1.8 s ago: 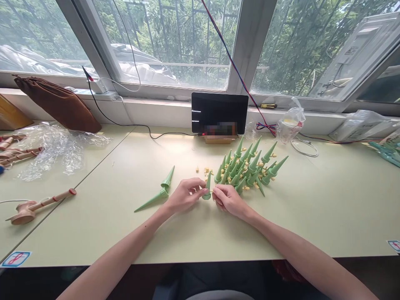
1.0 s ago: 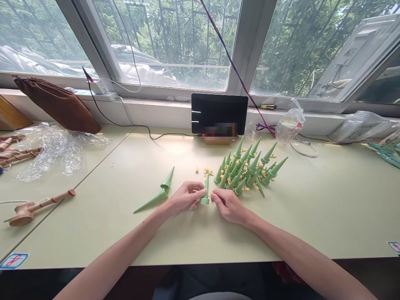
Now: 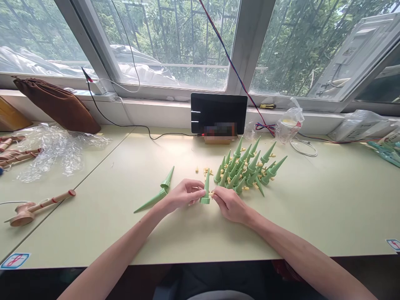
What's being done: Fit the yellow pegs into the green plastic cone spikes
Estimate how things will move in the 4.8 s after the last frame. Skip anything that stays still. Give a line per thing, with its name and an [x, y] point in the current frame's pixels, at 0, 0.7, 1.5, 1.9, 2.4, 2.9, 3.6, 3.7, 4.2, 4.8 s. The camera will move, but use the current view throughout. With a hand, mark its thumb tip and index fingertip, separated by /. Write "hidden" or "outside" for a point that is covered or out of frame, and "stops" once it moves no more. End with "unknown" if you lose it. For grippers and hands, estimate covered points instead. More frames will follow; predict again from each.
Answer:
left hand: [208, 191]/[205, 198] [209, 192]/[210, 193] [209, 192]/[209, 194] [210, 193]/[207, 197] [209, 194]/[204, 200] [209, 195]/[204, 200] [209, 192]/[208, 197] [210, 192]/[208, 196] [210, 192]/[209, 195] [208, 193]/[215, 193]

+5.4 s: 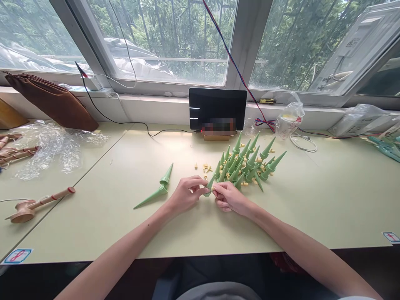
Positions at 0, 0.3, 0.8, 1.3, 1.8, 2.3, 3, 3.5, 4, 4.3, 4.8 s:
left hand: [210, 189]/[210, 189] [210, 190]/[207, 192] [209, 189]/[206, 195] [208, 190]/[206, 194] [209, 189]/[207, 192] [210, 191]/[208, 192] [211, 190]/[210, 192] [210, 191]/[205, 199] [211, 192]/[207, 202] [212, 193]/[207, 202] [211, 191]/[210, 197]
right hand: [212, 185]/[219, 196] [212, 185]/[218, 197] [212, 188]/[219, 199] [214, 192]/[221, 199] [215, 190]/[222, 199] [213, 187]/[218, 199] [213, 186]/[221, 197] [212, 192]/[221, 201] [210, 197]/[217, 204] stops

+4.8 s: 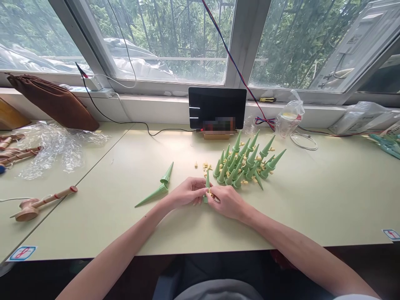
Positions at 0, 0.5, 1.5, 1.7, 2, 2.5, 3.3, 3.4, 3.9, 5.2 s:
green plastic cone spike: [207, 187] [198, 181] [197, 185] [197, 185] [197, 185] [197, 185] [197, 188] [198, 189] [198, 186] [200, 181]
yellow threaded peg: [209, 193] [203, 185] [203, 188] [203, 188] hidden hidden hidden [203, 190] [203, 190] [205, 184]
left hand: [211, 190]/[210, 195] [202, 179]/[199, 172] [188, 172]/[196, 169] [189, 171]/[196, 166] [192, 172]/[196, 169] [193, 173]/[196, 172] [200, 177]/[200, 180] [202, 178]/[201, 183] [206, 183]/[202, 187] [202, 178]/[207, 176]
right hand: [208, 194]/[216, 202] [209, 190]/[217, 199] [209, 191]/[219, 202] [205, 192]/[215, 199] [213, 183]/[205, 182] [208, 178]/[203, 178] [213, 194]/[206, 196] [210, 193]/[207, 196] [208, 193]/[208, 196] [213, 186]/[210, 186]

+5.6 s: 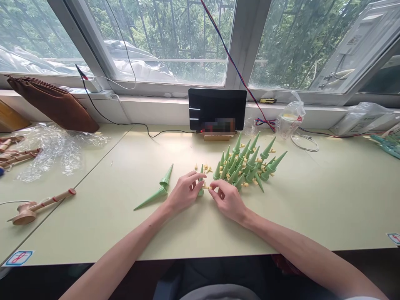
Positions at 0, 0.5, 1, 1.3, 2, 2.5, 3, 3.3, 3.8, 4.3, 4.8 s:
right hand: [212, 191]/[210, 190] [211, 191]/[209, 190] [210, 191]/[208, 191] [210, 191]/[208, 190] [210, 189]/[209, 194] [211, 188]/[211, 195] [211, 191]/[209, 191] [210, 192]/[209, 191] [210, 191]/[212, 198] [210, 191]/[217, 203] [208, 194]/[222, 203]

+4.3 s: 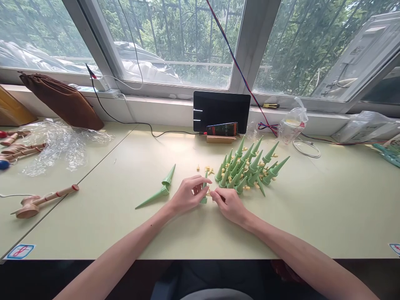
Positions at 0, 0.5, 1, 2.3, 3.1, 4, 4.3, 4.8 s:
right hand: [212, 192]/[218, 205] [210, 195]/[223, 205] [209, 197]/[210, 196] [209, 196]/[212, 201] [209, 195]/[213, 202] [210, 194]/[220, 207] [209, 196]/[214, 203] [209, 195]/[219, 205]

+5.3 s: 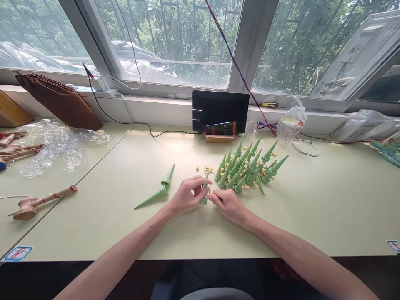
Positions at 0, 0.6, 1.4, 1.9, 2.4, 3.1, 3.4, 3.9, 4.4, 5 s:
green plastic cone spike: [204, 189] [206, 186] [205, 188] [202, 183] [203, 185] [205, 185] [204, 184] [205, 184] [204, 183] [199, 172]
yellow threaded peg: [209, 193] [211, 191] [210, 191] [208, 188] [210, 190] [210, 191] [209, 190] [210, 190] [208, 189] [204, 172]
small yellow peg cap: hidden [214, 192] [213, 191] [210, 189] [212, 191] [212, 191] [211, 191] [212, 191] [211, 190] [207, 170]
left hand: [208, 188]/[212, 186] [211, 189]/[212, 191] [212, 191]/[212, 192] [210, 186]/[210, 187] [211, 189]/[211, 190] [210, 190]/[211, 192] [209, 190]/[211, 192] [209, 190]/[211, 191] [208, 190]/[209, 192] [204, 175]/[204, 178]
right hand: [209, 195]/[220, 206] [209, 193]/[214, 201] [210, 193]/[219, 203] [212, 191]/[210, 191] [213, 192]/[213, 196] [211, 191]/[213, 197] [211, 191]/[213, 197] [210, 191]/[212, 197] [211, 188]/[214, 195] [210, 193]/[217, 203]

